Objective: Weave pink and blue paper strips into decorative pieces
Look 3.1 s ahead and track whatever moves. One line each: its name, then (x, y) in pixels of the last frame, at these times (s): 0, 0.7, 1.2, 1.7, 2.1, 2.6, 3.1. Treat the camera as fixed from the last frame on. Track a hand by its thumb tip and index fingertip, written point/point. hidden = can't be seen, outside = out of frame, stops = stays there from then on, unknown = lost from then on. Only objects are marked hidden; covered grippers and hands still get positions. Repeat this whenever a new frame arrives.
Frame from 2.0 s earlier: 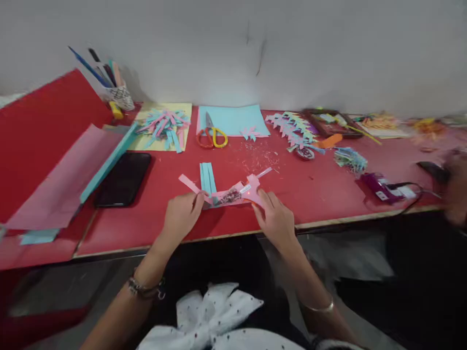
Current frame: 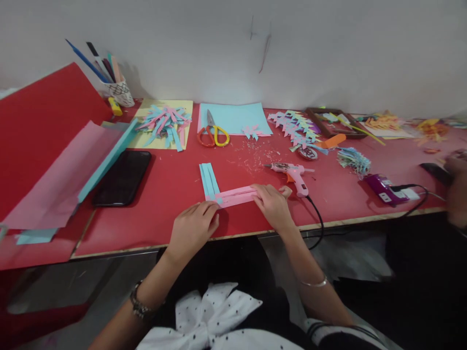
left hand: (213, 213)/(216, 208) (212, 215)/(217, 207) (213, 215)/(218, 208) (213, 216)/(217, 208) (212, 217)/(218, 209) (215, 204)/(214, 193) (210, 189)/(207, 196)
right hand: (255, 192)/(249, 189) (235, 216)/(233, 205) (247, 208)/(244, 200) (252, 197)/(241, 188) (236, 197)/(230, 195) (231, 181)/(243, 186) (258, 166)/(258, 170)

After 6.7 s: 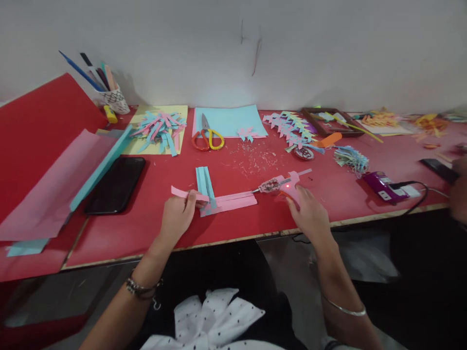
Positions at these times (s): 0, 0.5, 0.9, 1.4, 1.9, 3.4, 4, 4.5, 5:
pink hot glue gun: (285, 184) (288, 161) (279, 167) stops
left hand: (194, 191)/(205, 201) (196, 192)/(205, 204) (211, 205)/(208, 204) (202, 200)/(205, 207) (202, 201)/(206, 205) (208, 205)/(213, 200) (209, 206)/(214, 203) (206, 202)/(210, 190) (204, 202)/(210, 193)
right hand: (289, 197)/(290, 188) (284, 174)/(292, 165) (209, 202)/(207, 174) (246, 190)/(240, 184) (249, 192)/(242, 185) (225, 206)/(224, 203) (226, 205)/(222, 202) (229, 206)/(227, 196) (243, 205)/(239, 202)

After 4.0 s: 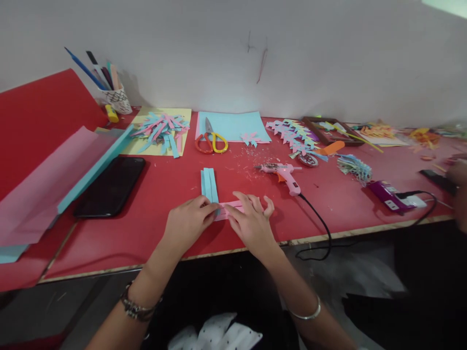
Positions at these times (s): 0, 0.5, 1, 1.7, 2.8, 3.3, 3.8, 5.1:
pink hot glue gun: (285, 172) (285, 172) (285, 172) (285, 172) (285, 172) (285, 172) (285, 172) (230, 175)
woven pink and blue paper strips: (218, 205) (217, 206) (218, 207) (219, 207) (201, 201) (204, 200) (203, 196) (199, 199)
left hand: (210, 212)/(216, 208) (208, 207)/(212, 195) (206, 207)/(212, 198) (206, 208)/(210, 199) (180, 198)/(190, 197) (200, 197)/(206, 190) (197, 191)/(199, 193) (189, 194)/(189, 198)
right hand: (229, 211)/(225, 207) (232, 212)/(230, 202) (247, 212)/(242, 208) (263, 213)/(259, 207) (219, 179)/(217, 186) (218, 184)/(213, 186) (225, 171)/(219, 173) (232, 193)/(239, 179)

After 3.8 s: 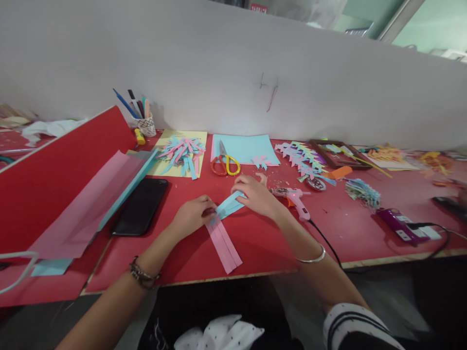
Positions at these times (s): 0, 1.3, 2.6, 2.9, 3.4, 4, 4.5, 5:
pink hot glue gun: (295, 197) (243, 200) (252, 196) (259, 194) (270, 191) (269, 187) (241, 198) (242, 197)
left hand: (212, 213)/(213, 214) (206, 217)/(206, 220) stops
right hand: (239, 196)/(233, 197) (244, 215)/(250, 202) (258, 209)/(257, 198) (265, 206)/(264, 197) (274, 203)/(275, 193) (269, 203)/(275, 190) (248, 212)/(248, 199) (250, 210)/(248, 198)

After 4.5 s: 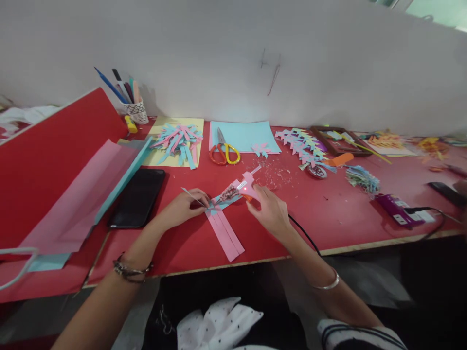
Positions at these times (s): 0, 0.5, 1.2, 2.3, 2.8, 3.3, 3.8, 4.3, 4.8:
pink hot glue gun: (243, 187) (244, 186) (301, 176) (302, 184) stops
right hand: (250, 201)/(250, 188) (252, 199)/(250, 187) (291, 189)/(300, 182) (242, 187)/(236, 187) (243, 186)/(237, 186) (241, 186)/(237, 185) (238, 188)/(232, 188) (237, 197)/(225, 198) (241, 196)/(228, 197)

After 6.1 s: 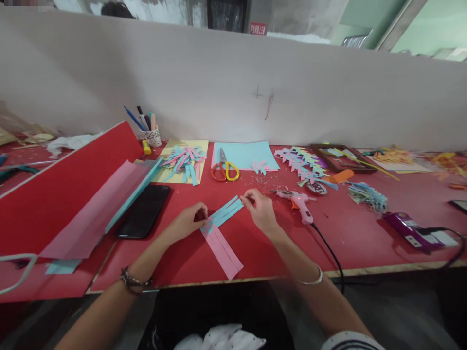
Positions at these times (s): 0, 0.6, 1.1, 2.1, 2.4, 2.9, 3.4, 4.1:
woven pink and blue paper strips: (214, 227) (212, 197) (219, 198) (214, 199) stops
left hand: (210, 219)/(205, 218) (207, 186)/(204, 179) (218, 199)/(218, 197) (217, 197)/(217, 196) (217, 197)/(218, 195) (216, 197)/(217, 195) (218, 202)/(218, 202) (215, 197)/(213, 201)
right hand: (241, 197)/(244, 201) (231, 197)/(233, 196) (226, 188)/(226, 194) (223, 204)/(224, 210) (218, 212)/(227, 216) (218, 218)/(227, 218) (222, 197)/(224, 201) (231, 185)/(233, 196)

